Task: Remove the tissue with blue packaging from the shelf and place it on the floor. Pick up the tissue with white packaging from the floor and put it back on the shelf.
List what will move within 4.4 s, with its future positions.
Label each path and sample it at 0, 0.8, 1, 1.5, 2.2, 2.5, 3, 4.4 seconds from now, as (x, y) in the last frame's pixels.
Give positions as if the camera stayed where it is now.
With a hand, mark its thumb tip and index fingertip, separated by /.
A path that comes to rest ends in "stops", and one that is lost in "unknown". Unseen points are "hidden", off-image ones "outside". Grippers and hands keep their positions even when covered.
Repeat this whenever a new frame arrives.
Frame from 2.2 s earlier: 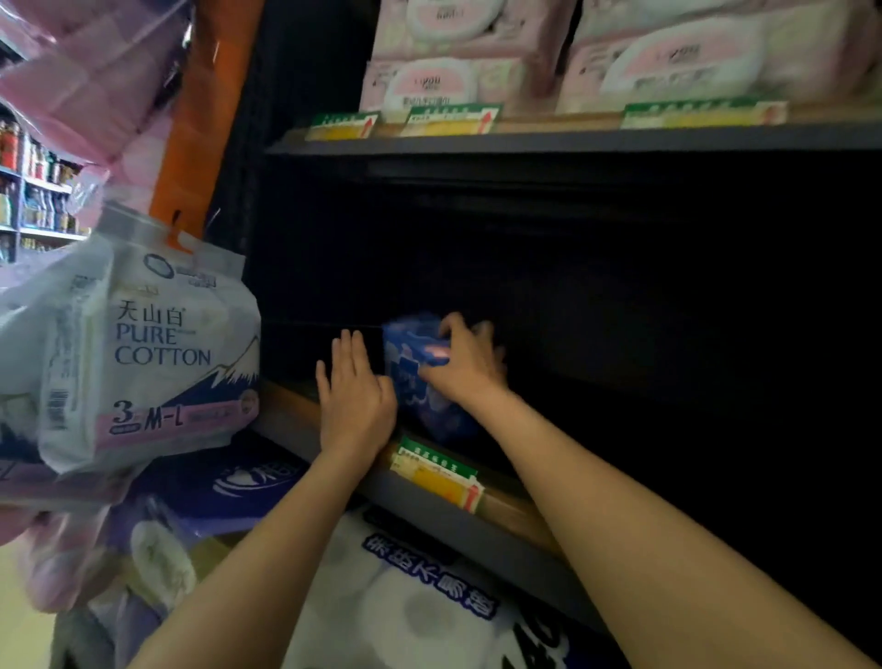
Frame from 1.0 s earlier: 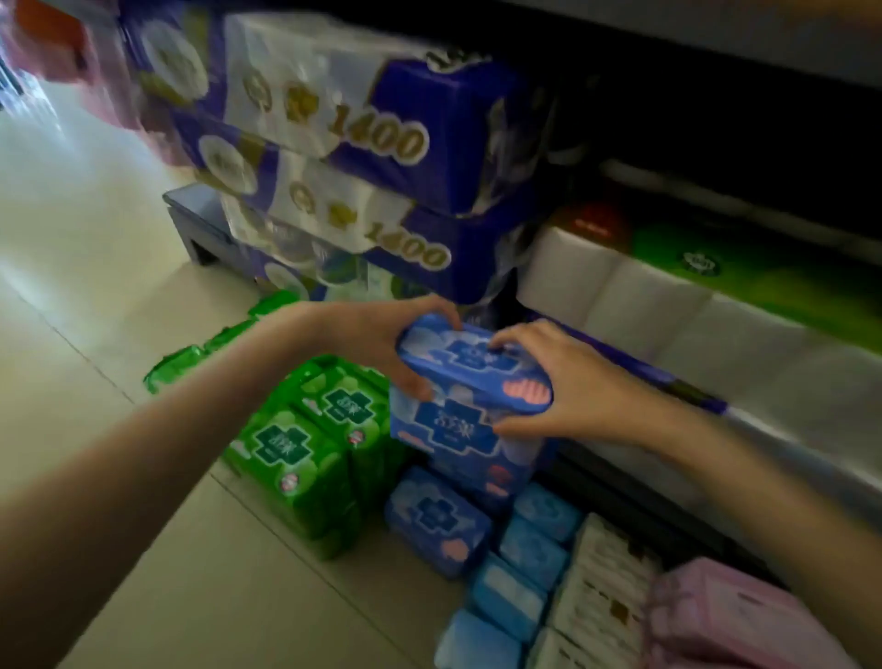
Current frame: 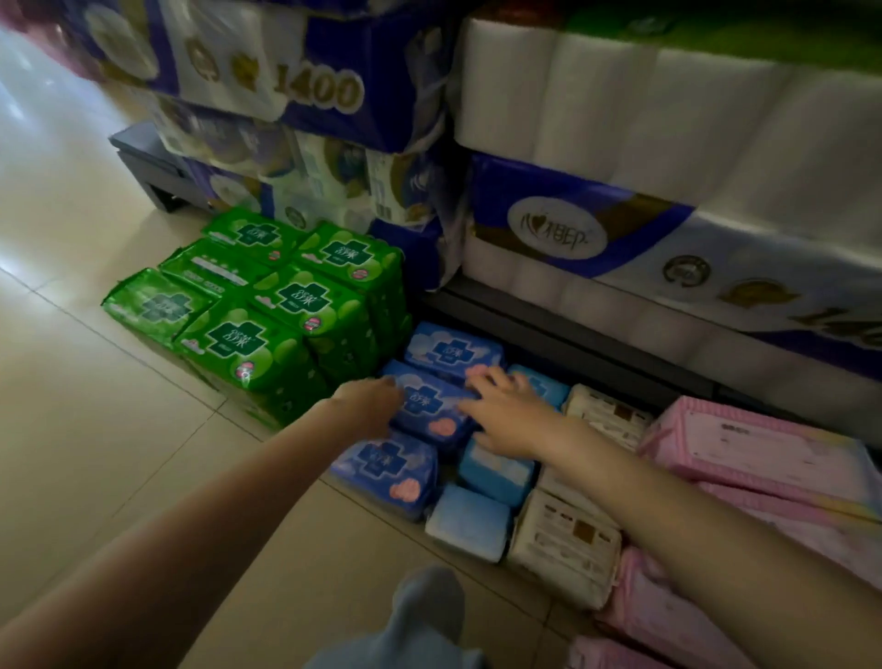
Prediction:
left hand: (394, 429)/(403, 396) outside outside outside outside outside outside unknown
right hand: (474, 426)/(453, 397) outside outside outside outside outside outside unknown

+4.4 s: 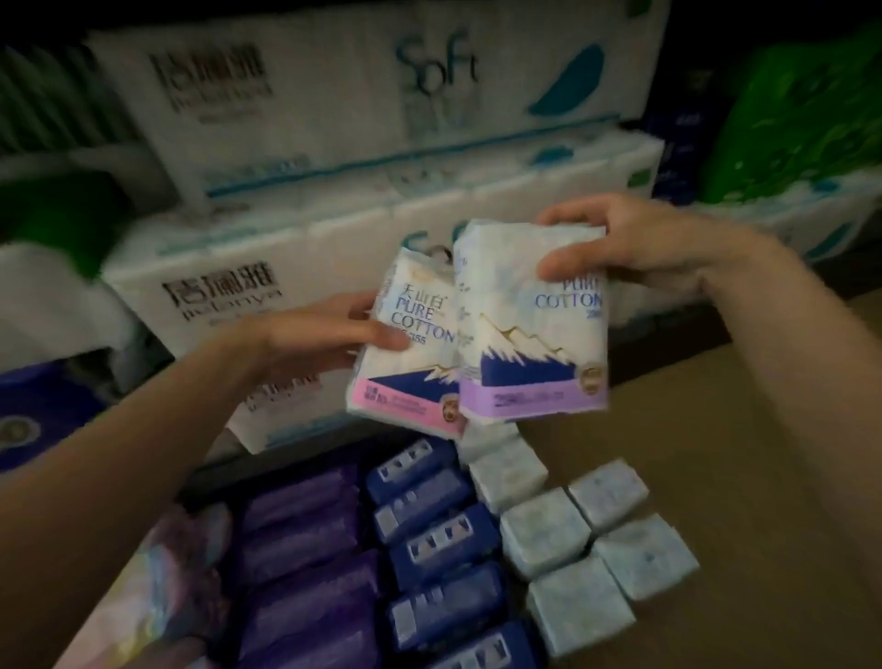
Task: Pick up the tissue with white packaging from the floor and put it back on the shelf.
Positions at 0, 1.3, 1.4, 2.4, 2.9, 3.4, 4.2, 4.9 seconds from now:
white cotton pack with purple band: (533, 320) outside outside outside outside hidden hidden hidden
white cotton pack with pink band: (413, 345) outside outside outside outside hidden hidden hidden
white cotton pack with blue band: (608, 494) (608, 494) (608, 494) (608, 494) (608, 494) (608, 494) (608, 494) (610, 314)
white cotton pack with pink band: (644, 556) (644, 556) (644, 556) (644, 556) (644, 556) (644, 556) (644, 556) (682, 361)
left hand: (413, 357)/(426, 323) outside outside outside outside (444, 322)/(459, 310) (584, 495)/(575, 461) (602, 336)/(577, 316)
right hand: (542, 272)/(524, 248) outside outside outside outside (547, 347)/(521, 303) (634, 544)/(603, 491) (702, 385)/(674, 328)

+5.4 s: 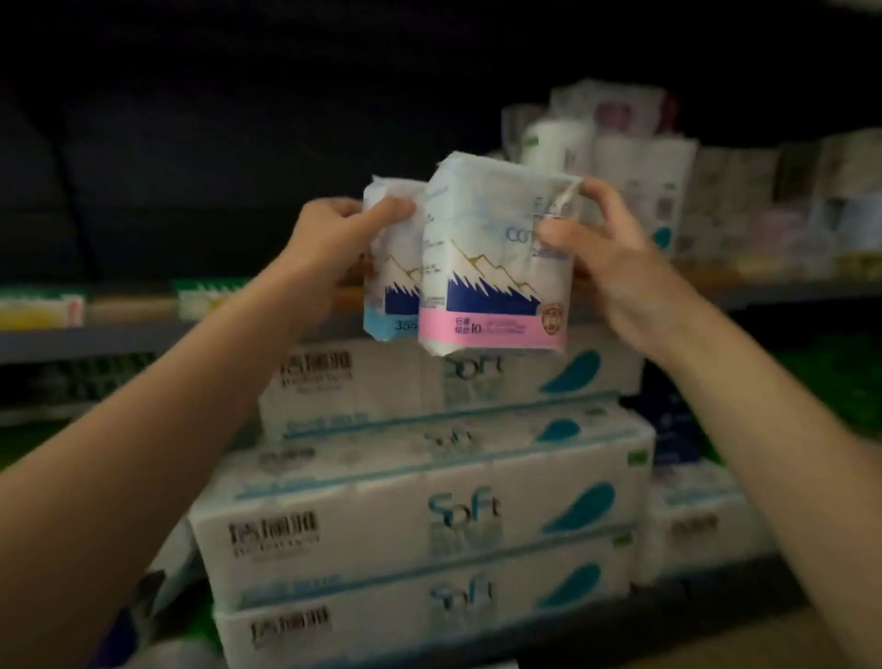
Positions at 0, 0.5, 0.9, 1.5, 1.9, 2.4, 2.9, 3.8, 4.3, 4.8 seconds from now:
white cotton pack with blue band: (397, 262) (334, 155) (401, 228) (403, 233) (405, 230) hidden hidden hidden hidden hidden
white cotton pack with pink band: (496, 257) (400, 147) (451, 212) (436, 231) (440, 232) hidden hidden hidden hidden hidden
white cotton pack with pink band: outside outside outside outside outside outside outside outside outside (564, 619)
white cotton pack with pink band: outside outside outside outside outside outside outside outside outside (483, 661)
left hand: (415, 207)/(396, 220) (368, 74)/(352, 117) (400, 194)/(395, 197) (418, 241)/(415, 215) (400, 224)/(391, 191) (431, 549)/(455, 528) outside/(405, 634) outside outside (471, 634)/(489, 600)
right hand: (527, 228)/(548, 187) (361, 82)/(421, 79) (423, 197)/(466, 137) (414, 253)/(424, 168) (425, 252)/(441, 168) (494, 498)/(489, 473) outside outside outside/(543, 655) (547, 617)/(535, 565)

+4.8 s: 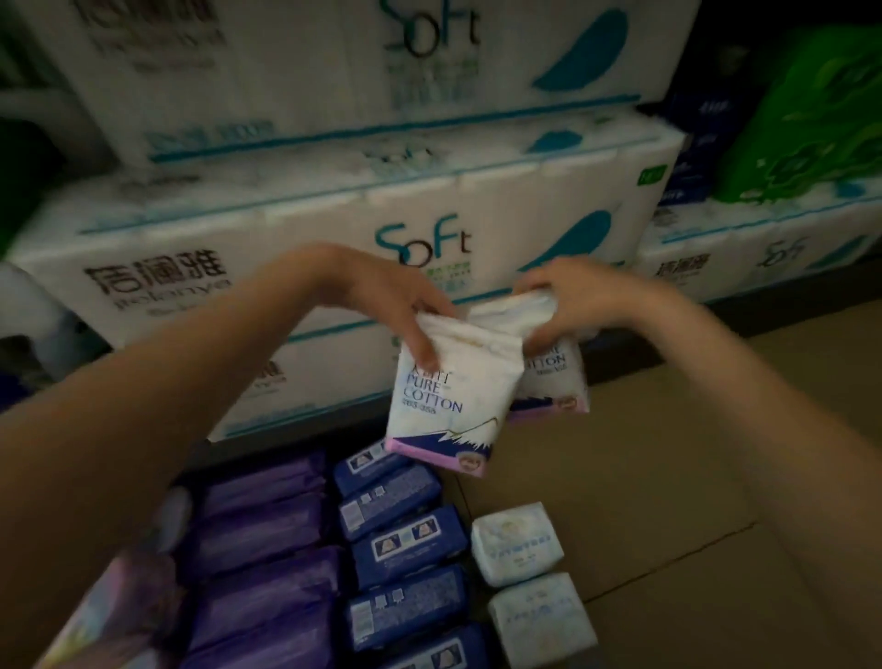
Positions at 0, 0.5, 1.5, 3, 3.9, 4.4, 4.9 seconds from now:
white cotton pack with pink band: (451, 396) hidden outside hidden hidden hidden hidden
white cotton pack with pink band: (517, 543) (517, 543) (517, 543) (517, 543) (547, 454) (379, 159) hidden
white cotton pack with pink band: (542, 621) (542, 621) (542, 621) (542, 621) (513, 548) (54, 232) hidden

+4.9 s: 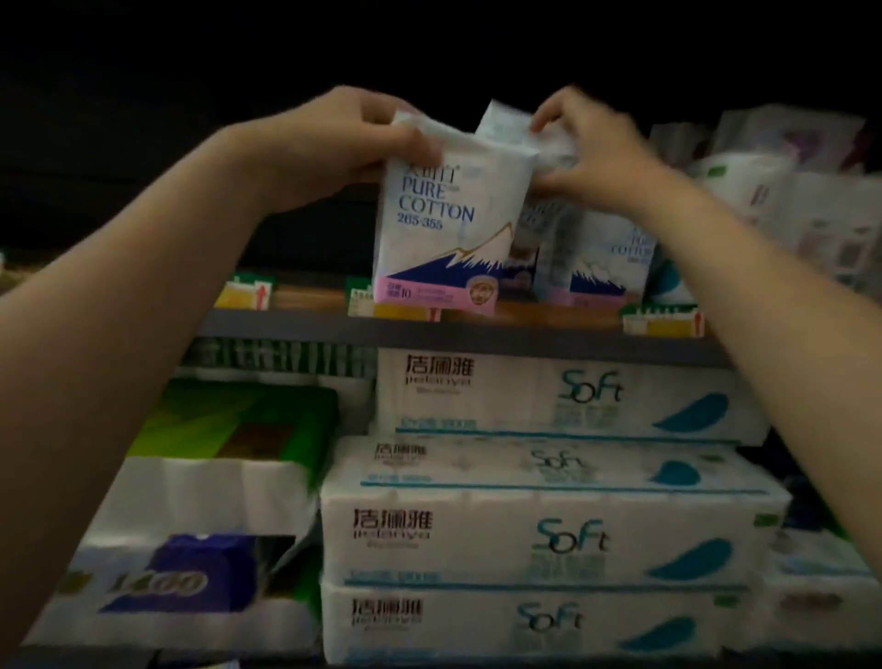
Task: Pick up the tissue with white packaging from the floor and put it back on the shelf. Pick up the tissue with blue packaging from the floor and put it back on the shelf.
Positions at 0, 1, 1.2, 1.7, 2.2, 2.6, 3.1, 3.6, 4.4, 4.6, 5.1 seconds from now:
white cotton pack with pink band: (449, 218) (542, 243) (541, 245) hidden hidden hidden hidden hidden (516, 231) stops
dark blue tissue pack: outside outside outside outside outside outside outside (564, 641) (409, 257) (416, 262) hidden
dark blue tissue pack: outside outside outside outside outside outside outside outside (255, 140) (281, 155) (373, 244)
left hand: (436, 159)/(442, 150) (528, 234)/(512, 179) (523, 247)/(501, 182) (456, 663)/(469, 630) outside outside outside (403, 660)/(444, 639) (210, 121)/(212, 90) (245, 135)/(246, 112) (347, 221)/(360, 210)
right hand: (521, 182)/(533, 122) (534, 268)/(532, 194) (539, 266)/(534, 190) outside/(493, 633) outside outside outside (575, 634)/(539, 593) (422, 240)/(407, 216) (445, 200)/(421, 184) (401, 209)/(418, 196)

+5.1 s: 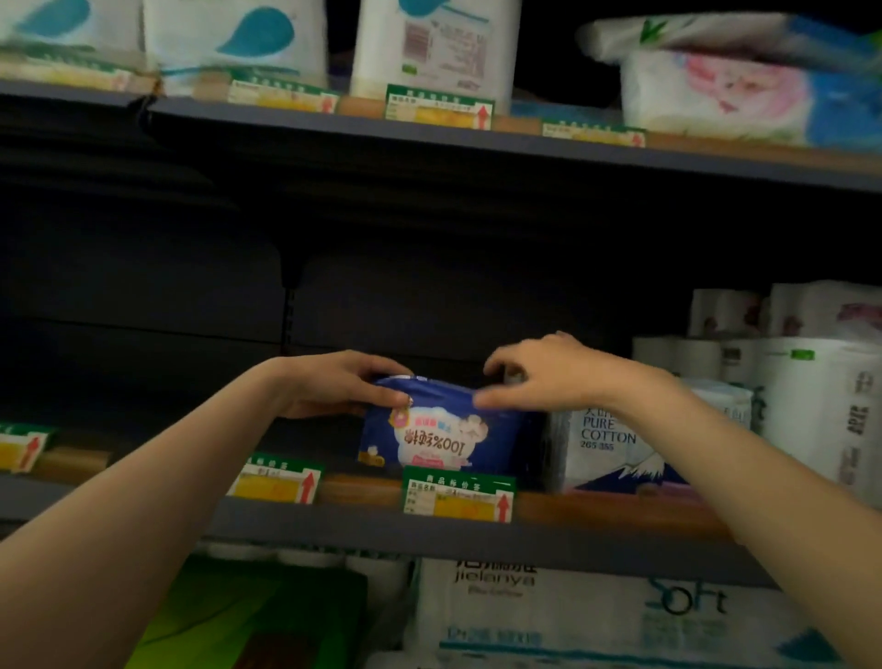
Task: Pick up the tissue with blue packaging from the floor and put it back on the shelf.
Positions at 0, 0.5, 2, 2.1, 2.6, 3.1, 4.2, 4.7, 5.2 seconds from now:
dark blue tissue pack: outside outside outside outside outside outside (477, 451) hidden hidden
dark blue tissue pack: outside outside outside outside outside outside (431, 397) (477, 428) hidden
left hand: (410, 402)/(420, 384) (391, 421)/(405, 390) outside unknown
right hand: (468, 390)/(479, 369) (434, 450)/(427, 396) outside outside outside outside (454, 395)/(455, 333) (522, 392)/(500, 393) outside

